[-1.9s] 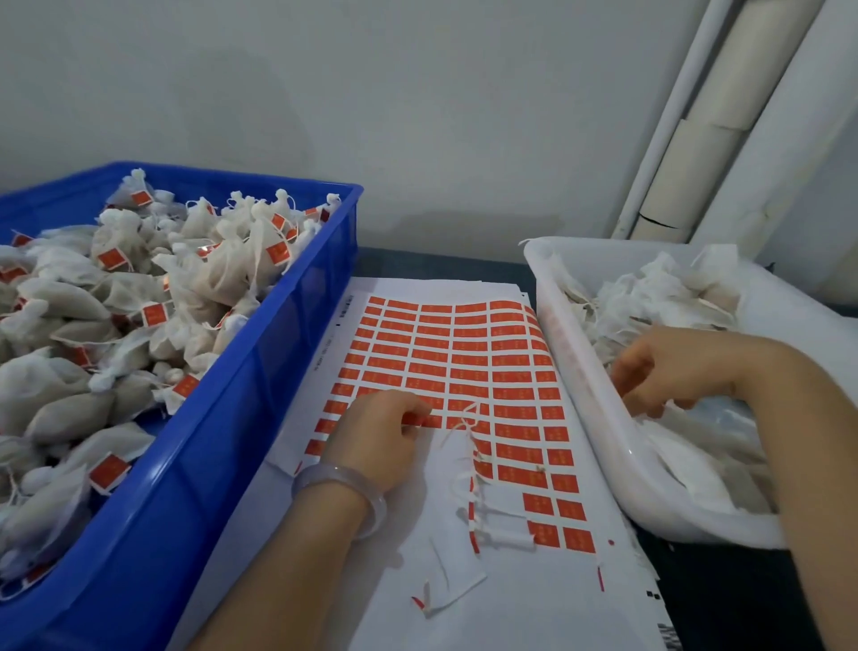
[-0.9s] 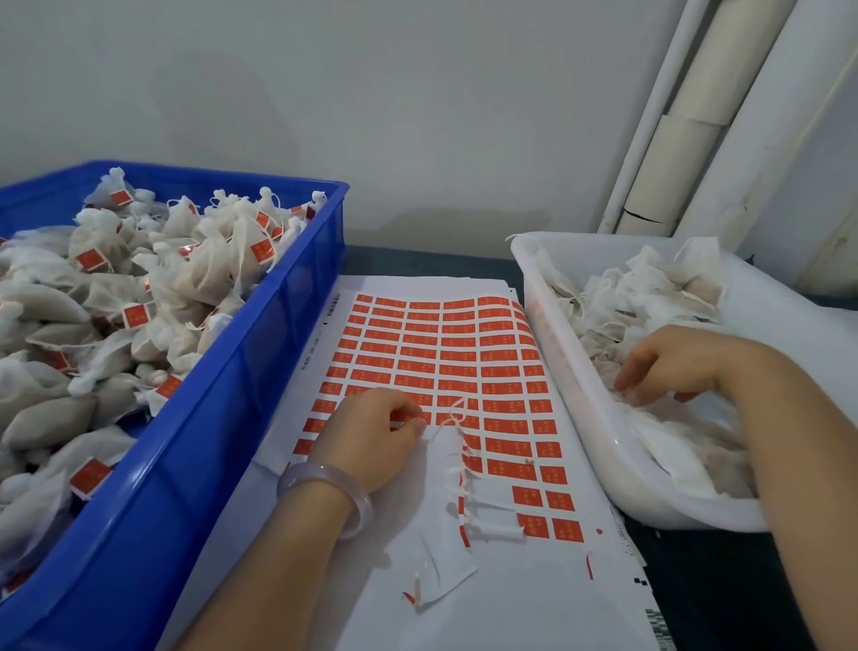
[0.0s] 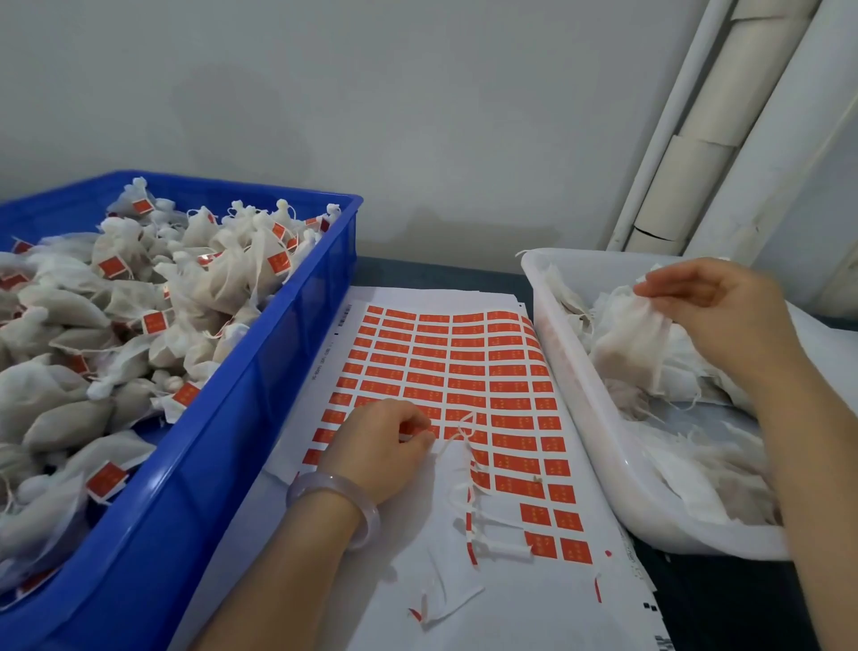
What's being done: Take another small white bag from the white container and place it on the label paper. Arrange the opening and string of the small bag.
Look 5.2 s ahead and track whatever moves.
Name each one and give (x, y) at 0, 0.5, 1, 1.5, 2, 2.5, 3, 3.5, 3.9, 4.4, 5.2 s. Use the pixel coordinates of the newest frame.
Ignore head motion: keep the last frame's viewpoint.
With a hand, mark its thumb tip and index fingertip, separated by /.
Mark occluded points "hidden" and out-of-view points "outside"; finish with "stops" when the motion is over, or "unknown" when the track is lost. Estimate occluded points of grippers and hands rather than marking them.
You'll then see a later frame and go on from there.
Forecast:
small white drawstring bag: (630, 342) (461, 375) (408, 417) (407, 433) (346, 402) (339, 433) (348, 446) (350, 446) (352, 449) stops
left hand: (436, 426)/(439, 414) (413, 349)/(427, 330) (415, 369)/(412, 364) (428, 384)/(430, 392) (322, 323)/(328, 334) (322, 337)/(322, 343) (329, 345)/(337, 351) (330, 348)/(338, 354) (335, 348)/(342, 354) (338, 348)/(346, 354) (342, 350)/(350, 358)
right hand: (654, 303)/(646, 284) (481, 306)/(474, 283) (443, 379)/(442, 373) (492, 356)/(484, 363) (500, 349)/(493, 340) (415, 426)/(399, 404) (415, 415)/(411, 399) (423, 407)/(422, 390) (414, 412)/(413, 400) (419, 409)/(414, 400) (410, 424)/(416, 410)

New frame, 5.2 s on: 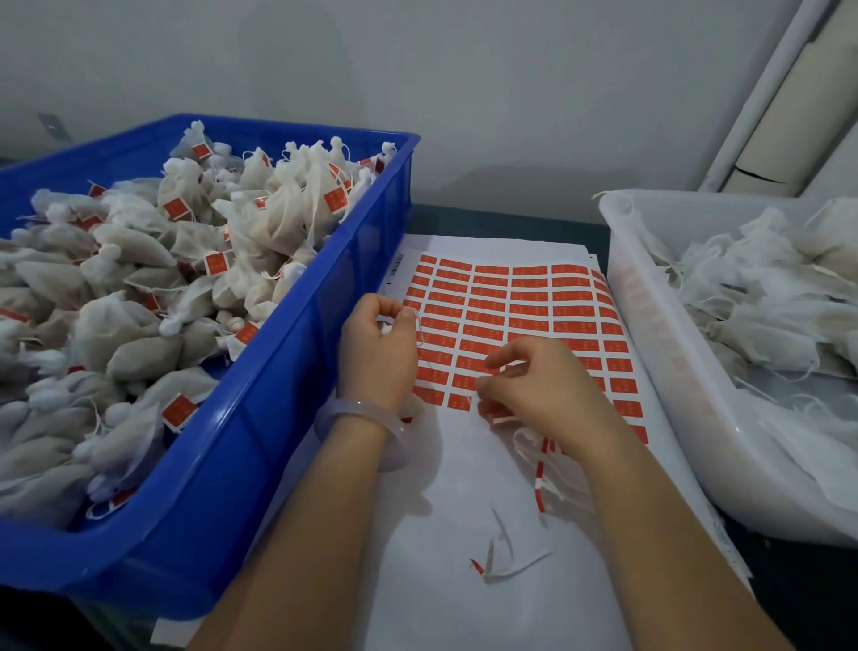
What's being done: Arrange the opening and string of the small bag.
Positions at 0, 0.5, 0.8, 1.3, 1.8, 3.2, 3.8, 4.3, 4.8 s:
small white drawstring bag: (412, 403) (412, 405) (412, 405) (411, 406) (424, 382) (493, 410) (495, 426) (497, 421) (501, 413)
red label: (460, 403) (460, 403) (457, 401) (454, 399) (530, 322) (502, 329) (514, 322) (517, 320) (525, 314)
left hand: (401, 296)/(409, 304) (403, 293)/(410, 303) (403, 295)/(408, 302) (405, 294)/(411, 301) (422, 285)/(433, 292) (516, 353)/(527, 292) (529, 390)/(536, 294) (526, 381)/(530, 281) (525, 363)/(515, 266)
right hand: (470, 377)/(478, 362) (454, 395)/(461, 364) (456, 386)/(457, 367) (453, 379)/(453, 374) (556, 296)/(538, 308) (509, 316)/(520, 316) (522, 308)/(533, 307) (530, 304)/(538, 307) (547, 306)/(537, 305)

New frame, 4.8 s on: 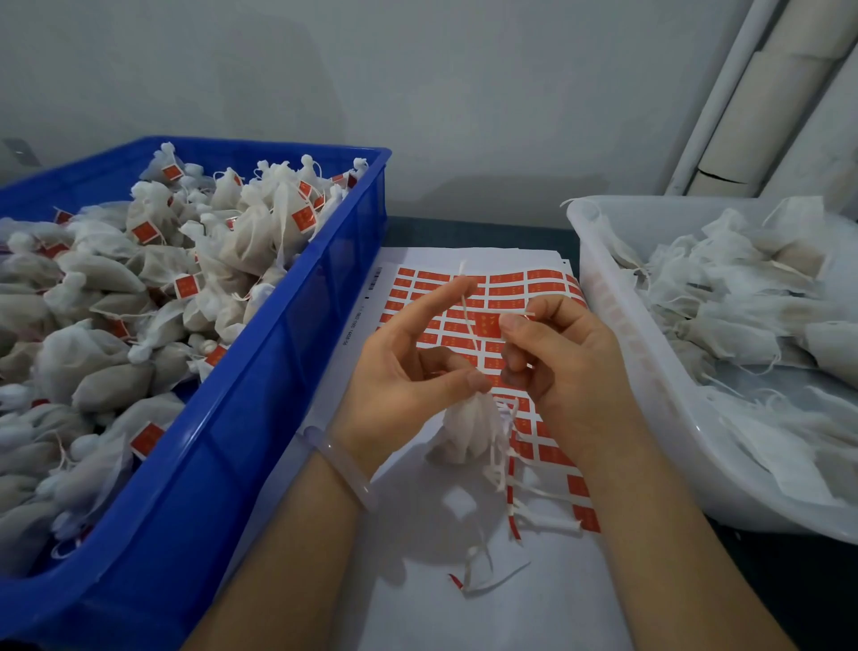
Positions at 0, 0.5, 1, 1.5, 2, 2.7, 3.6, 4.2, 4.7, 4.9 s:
small white drawstring bag: (471, 424) (446, 421) (407, 403) (439, 402) (440, 414) (453, 371) (476, 374) (457, 373) (461, 376) (480, 397)
red label: (491, 325) (498, 335) (460, 419) hidden hidden (449, 430) stops
left hand: (493, 373)/(478, 279) (445, 326)/(429, 251) (390, 311)/(374, 239) (451, 323)/(420, 240) (454, 312)/(436, 241) (473, 335)/(473, 318) (461, 351)/(447, 345) (448, 341)/(457, 343) (443, 330)/(466, 344) (466, 346)/(480, 353)
right hand: (509, 317)/(503, 315) (505, 316)/(524, 317) (442, 416)/(456, 405) (459, 335)/(452, 336) (445, 353)/(450, 330) (530, 301)/(503, 303) (461, 349)/(462, 356) (450, 353)/(448, 341) (489, 316)/(484, 317) (495, 319)/(486, 317)

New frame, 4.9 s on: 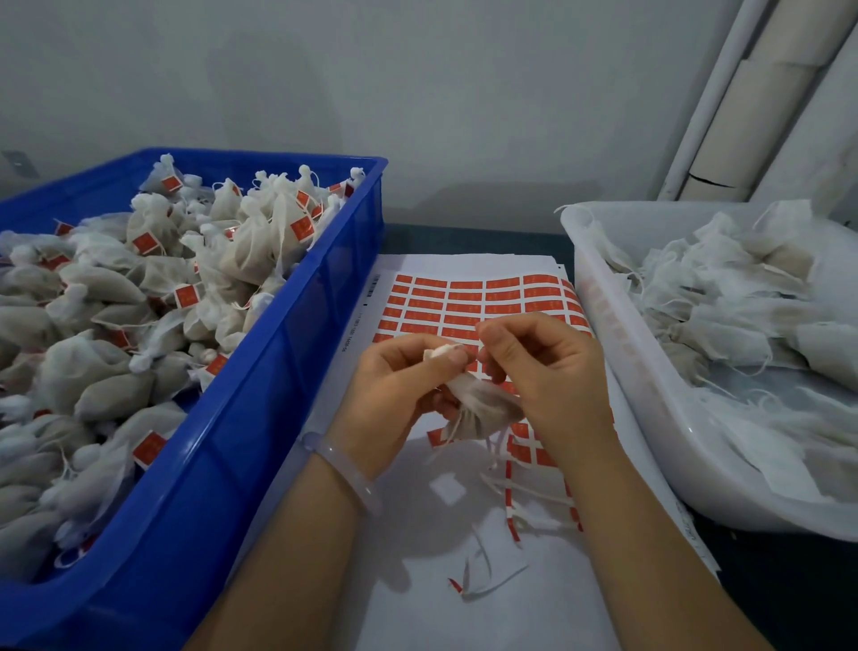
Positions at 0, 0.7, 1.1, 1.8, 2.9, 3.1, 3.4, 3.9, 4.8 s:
small white drawstring bag: (477, 401) (442, 373) (474, 427) (457, 386) (481, 402) (471, 409) (461, 419) (459, 415) (459, 404)
left hand: (462, 352)/(477, 358) (424, 332)/(435, 335) (464, 365)/(481, 378) (434, 330)/(457, 336) (469, 356)/(485, 362) (464, 352)/(477, 358) (464, 356)/(477, 358) (463, 352)/(478, 356) (457, 346)/(470, 342)
right hand: (490, 325)/(482, 323) (417, 394)/(417, 381) (456, 347)/(451, 343) (430, 377)/(422, 358) (483, 334)/(470, 341) (482, 329)/(451, 336) (464, 356)/(442, 345) (466, 354)/(467, 358) (466, 359)/(477, 360)

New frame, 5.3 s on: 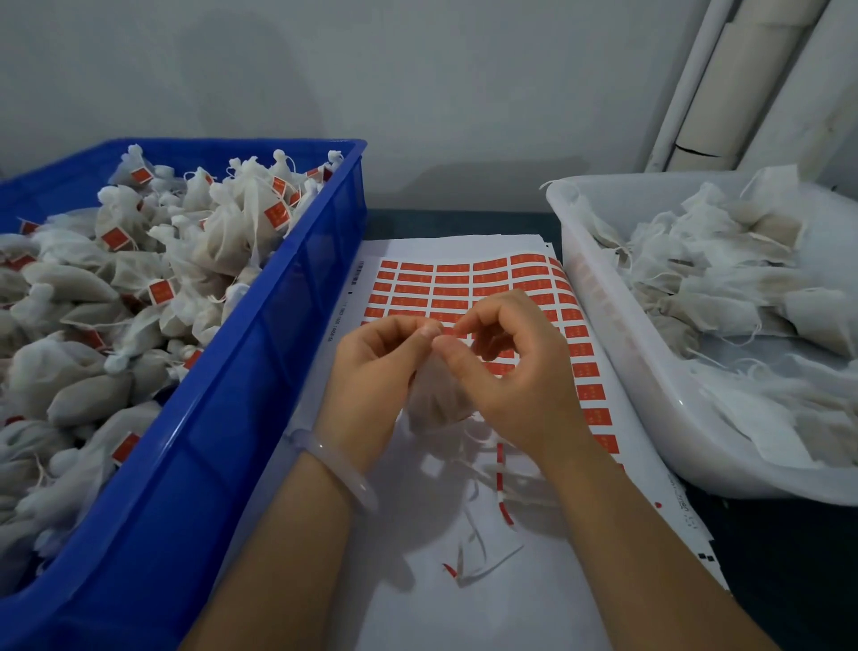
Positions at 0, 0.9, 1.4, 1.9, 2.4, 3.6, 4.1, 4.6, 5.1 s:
small white drawstring bag: (437, 389) (441, 389) (436, 383) (438, 381) (437, 398) (431, 394) (454, 422) (421, 425) (387, 395)
left hand: (434, 323)/(446, 322) (436, 331)/(425, 328) (434, 325)/(425, 320) (449, 337)/(439, 309) (473, 361)/(453, 322) (427, 316)/(408, 321) (447, 359)/(422, 345) (460, 343)/(445, 335) (384, 301)/(378, 286)
right hand: (435, 334)/(453, 326) (440, 342)/(464, 323) (442, 328)/(454, 328) (449, 325)/(449, 307) (445, 341)/(442, 326) (475, 310)/(466, 317) (464, 309)/(451, 320) (462, 313)/(441, 316) (482, 295)/(463, 305)

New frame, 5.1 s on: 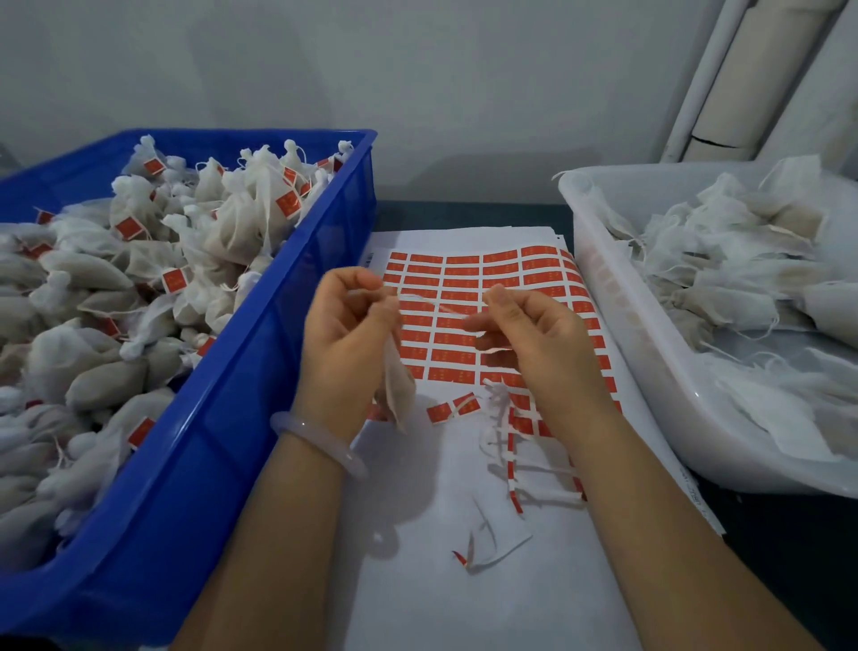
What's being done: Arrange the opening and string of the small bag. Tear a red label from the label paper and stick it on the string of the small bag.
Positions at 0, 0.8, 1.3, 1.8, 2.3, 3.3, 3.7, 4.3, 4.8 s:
small white drawstring bag: (397, 384) (380, 392) (397, 372) (377, 397) (384, 410) (385, 410) (385, 411) (418, 388) (413, 413)
red label: (453, 408) (452, 408) (448, 366) (448, 387) (448, 401) (480, 366) (521, 291) (496, 288) (483, 303)
left hand: (395, 290)/(389, 274) (370, 282)/(359, 275) (392, 296)/(377, 289) (356, 305)/(348, 297) (378, 344)/(376, 328) (379, 342)/(378, 331) (381, 319)/(379, 310) (421, 308)/(398, 285) (405, 341)/(415, 336)
right hand: (494, 284)/(474, 294) (449, 395)/(447, 372) (448, 344)/(454, 349) (447, 360)/(452, 364) (446, 382)/(454, 391) (458, 362)/(467, 351) (538, 274)/(520, 270) (516, 288)/(494, 276) (500, 301)/(482, 292)

